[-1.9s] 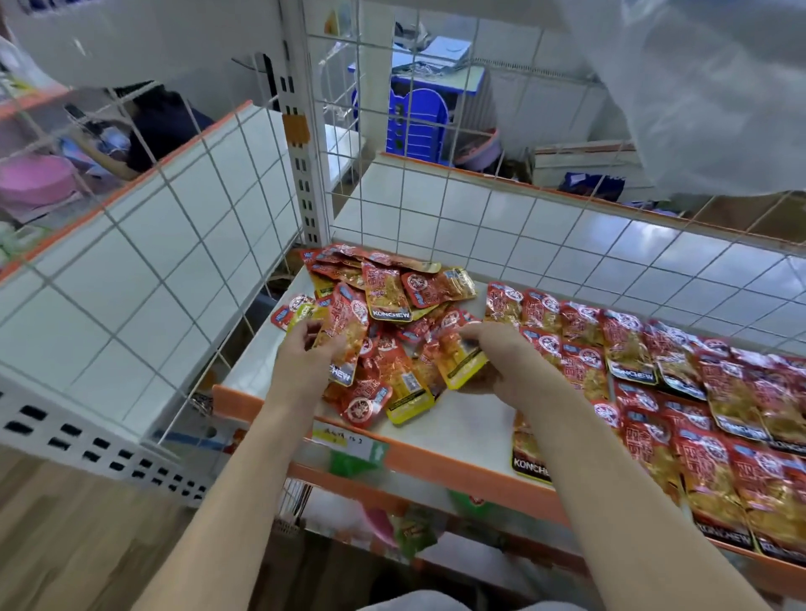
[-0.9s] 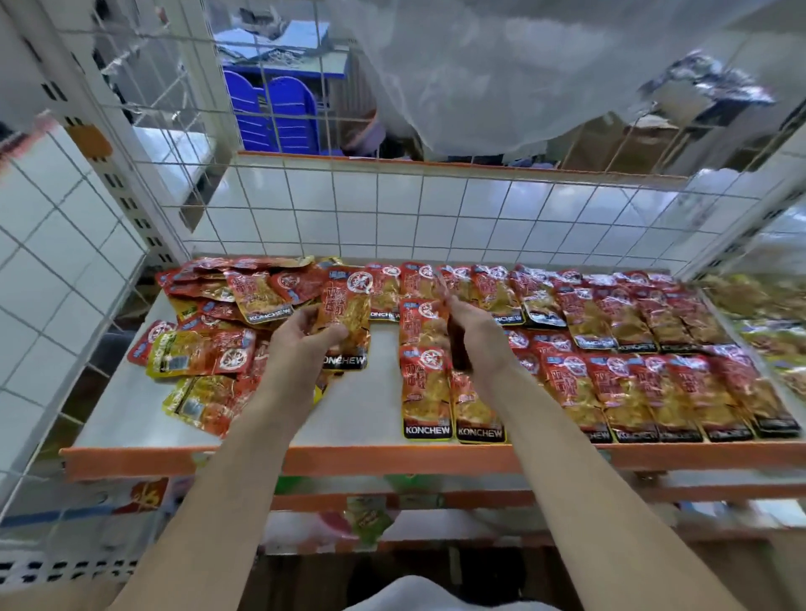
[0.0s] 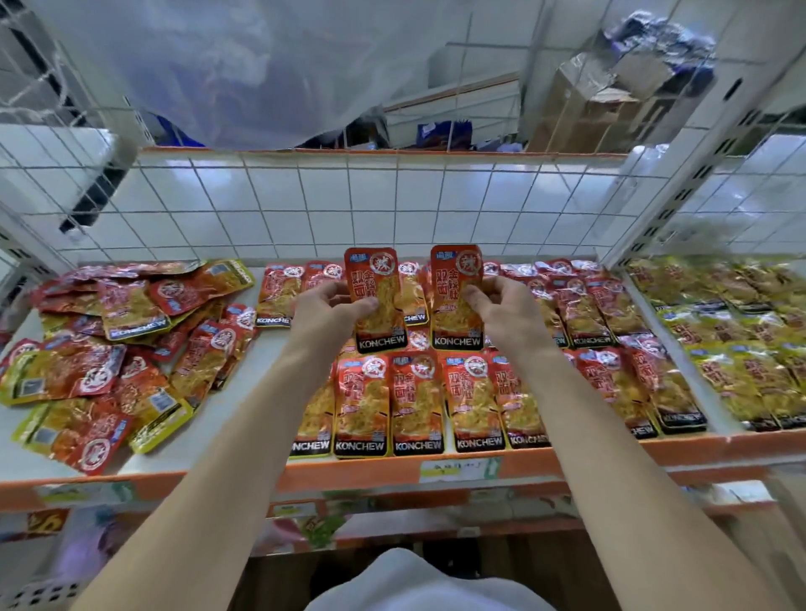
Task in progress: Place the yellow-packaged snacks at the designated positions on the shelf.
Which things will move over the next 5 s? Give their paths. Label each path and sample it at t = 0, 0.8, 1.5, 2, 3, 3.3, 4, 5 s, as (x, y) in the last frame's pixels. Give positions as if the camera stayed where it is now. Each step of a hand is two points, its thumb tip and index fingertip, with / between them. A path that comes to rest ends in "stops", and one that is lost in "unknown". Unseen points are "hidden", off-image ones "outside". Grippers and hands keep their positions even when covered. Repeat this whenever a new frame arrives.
red Konchew snack packet: (375, 299) (405, 308) (403, 315) (411, 315) stops
red Konchew snack packet: (456, 296) (454, 308) (450, 314) stops
left hand: (377, 300)/(371, 294) (408, 307)/(395, 308) (406, 315)/(378, 317) (418, 326)/(403, 293) (428, 333)/(406, 301) (466, 350)/(441, 297) (691, 520)/(663, 417) outside
right hand: (463, 283)/(459, 289) (466, 303)/(469, 296) (465, 318)/(474, 284) (448, 333)/(447, 289) (455, 331)/(455, 286) (485, 341)/(492, 289) (789, 550)/outside outside

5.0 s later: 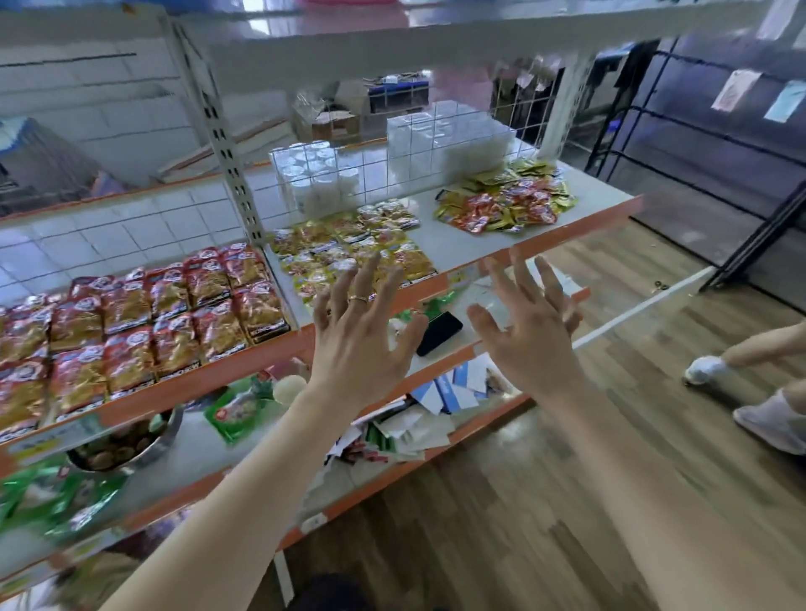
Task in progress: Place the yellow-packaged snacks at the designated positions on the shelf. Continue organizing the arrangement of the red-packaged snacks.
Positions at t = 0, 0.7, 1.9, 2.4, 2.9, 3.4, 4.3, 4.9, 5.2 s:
red Konchew snack packet: hidden (519, 193) (519, 193) (519, 193) (529, 184) (500, 191) (451, 234) (324, 322) (288, 344)
red Konchew snack packet: hidden hidden (536, 182) (536, 182) (540, 179) (535, 159) (489, 212) (382, 277) (349, 297)
left hand: (419, 316)/(396, 269) (466, 238)/(450, 214) (536, 208)/(517, 189) (546, 217)/(526, 196) (564, 197)/(540, 184) (500, 176)/(508, 176) (457, 225)/(456, 219) (326, 312)/(320, 310) (284, 334)/(281, 331)
right hand: (469, 302)/(487, 255) (496, 234)/(507, 205) (547, 192)/(544, 174) (558, 196)/(543, 178) (559, 188)/(550, 183) (548, 167)/(542, 161) (494, 207)/(488, 200) (381, 273)/(378, 270) (349, 293)/(345, 287)

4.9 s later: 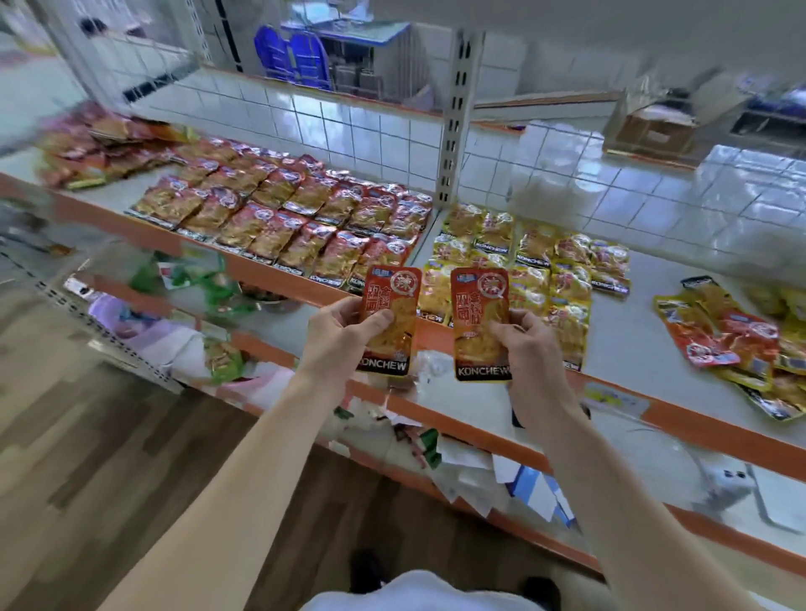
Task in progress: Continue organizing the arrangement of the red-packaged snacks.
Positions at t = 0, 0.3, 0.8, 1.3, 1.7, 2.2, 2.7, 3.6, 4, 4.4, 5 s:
red Konchew snack packet: (388, 320) (343, 313) (324, 300) (305, 266) (287, 233) (304, 234) (308, 243) stops
red Konchew snack packet: (481, 324) (429, 316) (407, 292) (374, 266) (337, 245) (338, 244) (340, 250) stops
left hand: (391, 313)/(389, 307) (339, 303)/(342, 297) (322, 288)/(324, 284) (299, 252)/(294, 245) (284, 217)/(278, 218) (300, 218)/(293, 219) (304, 227)/(285, 230) (300, 252)/(315, 235) (301, 253)/(315, 237) (293, 235)/(302, 212) (222, 238)/(233, 204)
right hand: (481, 319)/(483, 313) (430, 313)/(433, 303) (411, 285)/(419, 280) (382, 259)/(387, 258) (344, 237)/(351, 237) (346, 237)/(356, 236) (344, 241)/(364, 243) (319, 264)/(337, 242) (317, 269)/(337, 246) (315, 241)/(336, 220) (263, 229)/(294, 196)

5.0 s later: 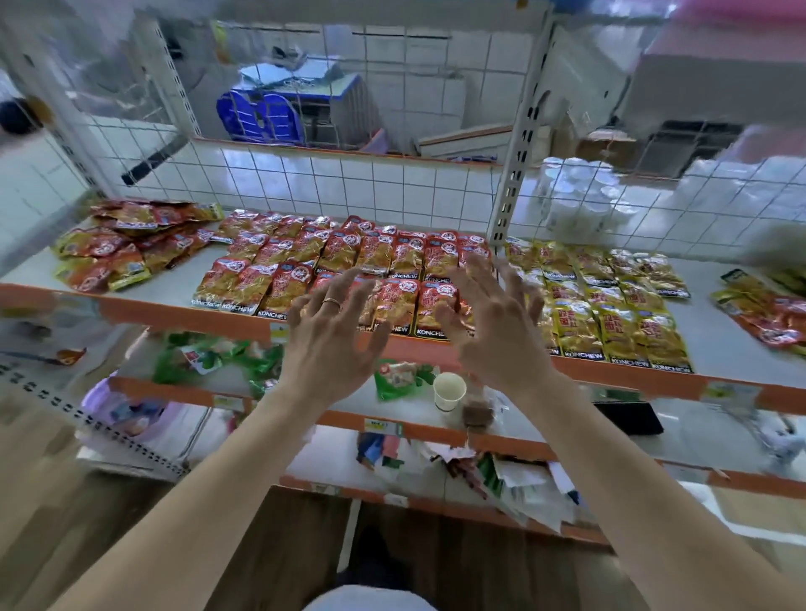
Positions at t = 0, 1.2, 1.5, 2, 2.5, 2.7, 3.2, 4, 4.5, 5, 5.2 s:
red Konchew snack packet: (127, 266) (127, 266) (127, 266) (127, 266) (127, 266) (127, 266) (114, 252) (84, 206) (86, 221) (103, 239) (125, 246)
red Konchew snack packet: (167, 249) (167, 249) (167, 249) (167, 249) (167, 249) (167, 249) (160, 257) (167, 224) (149, 249) (190, 268) (214, 273)
left hand: (387, 320)/(372, 283) outside outside (65, 273)/(65, 248) (137, 276)/(120, 248) (136, 273)/(118, 252) (106, 270)/(110, 257) (65, 196)/(69, 203) (82, 241)/(98, 222) (118, 246)/(115, 234) (138, 252)/(140, 242)
right hand: (436, 304)/(445, 266) (33, 305)/(69, 263) (18, 303)/(53, 265) (88, 262)/(110, 232) (144, 253)/(168, 240) (146, 252)/(169, 242) (141, 249)/(163, 238) (157, 202)/(159, 195) (128, 223)/(146, 219) (171, 250)/(178, 248) (195, 254)/(201, 253)

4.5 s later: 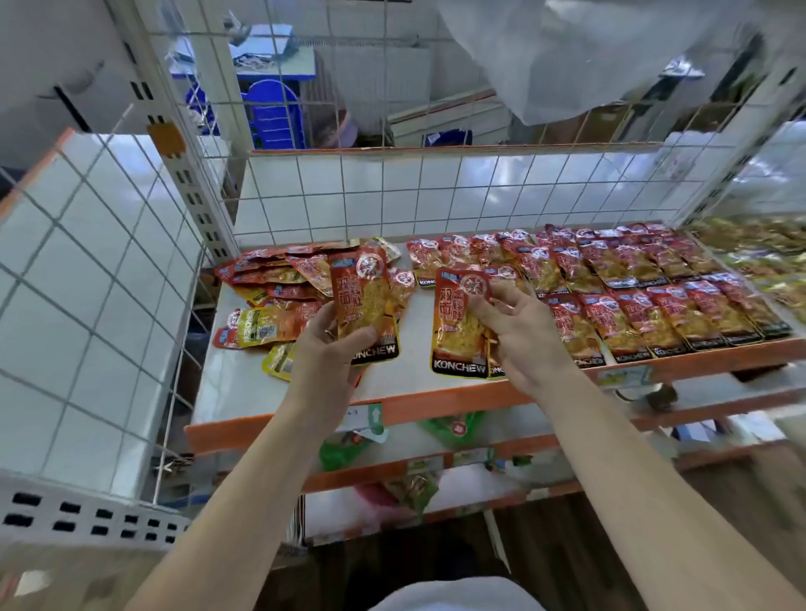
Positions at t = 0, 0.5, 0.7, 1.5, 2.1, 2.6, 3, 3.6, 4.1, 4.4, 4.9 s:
red Konchew snack packet: (365, 305) (452, 328) (501, 331) (544, 314) (485, 261) (469, 258) (466, 266) stops
red Konchew snack packet: (461, 322) (521, 334) (566, 334) (610, 310) (544, 256) (507, 258) (497, 268) (500, 275) stops
left hand: (374, 334)/(355, 301) (456, 331)/(457, 316) (510, 335)/(507, 321) (548, 312)/(547, 303) (488, 260)/(484, 251) (473, 254)/(463, 247) (472, 261)/(447, 245) (473, 270)/(453, 259) (472, 276)/(454, 266) (505, 259)/(484, 252) (774, 261)/(738, 235)
right hand: (467, 297)/(468, 285) (532, 320)/(530, 316) (580, 320)/(577, 316) (628, 296)/(624, 288) (550, 244)/(559, 234) (514, 245)/(515, 236) (503, 254)/(510, 241) (496, 276)/(496, 246) (497, 281)/(493, 257) (529, 260)/(528, 232) outside

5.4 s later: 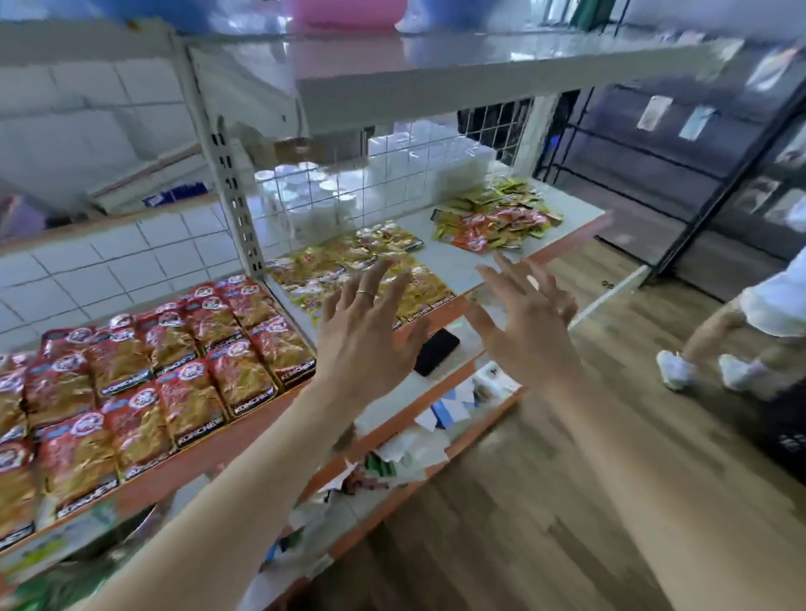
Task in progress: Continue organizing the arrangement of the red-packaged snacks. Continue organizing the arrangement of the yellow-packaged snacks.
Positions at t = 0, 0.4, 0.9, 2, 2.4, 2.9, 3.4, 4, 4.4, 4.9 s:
yellow Konchew snack packet: hidden (480, 198) (480, 198) (480, 198) (480, 198) (482, 199) (486, 193) (503, 196) (498, 224) (497, 259)
yellow Konchew snack packet: hidden hidden (543, 208) (543, 208) (538, 203) (553, 183) (558, 179) (553, 183) (537, 188) (539, 211)
left hand: (425, 316)/(404, 273) (482, 300)/(465, 263) (506, 237)/(490, 211) (533, 212)/(517, 200) (513, 202)/(496, 190) (497, 201)/(481, 188) (488, 187)/(487, 189) (525, 197)/(511, 189) (507, 205)/(516, 196) (514, 239)/(514, 222)
right hand: (467, 300)/(476, 264) (516, 291)/(526, 260) (522, 230)/(530, 208) (553, 207)/(548, 194) (545, 212)/(538, 198) (565, 192)/(555, 186) (565, 189)/(560, 187) (551, 188)/(546, 188) (541, 196)/(542, 194) (534, 200)/(536, 200)

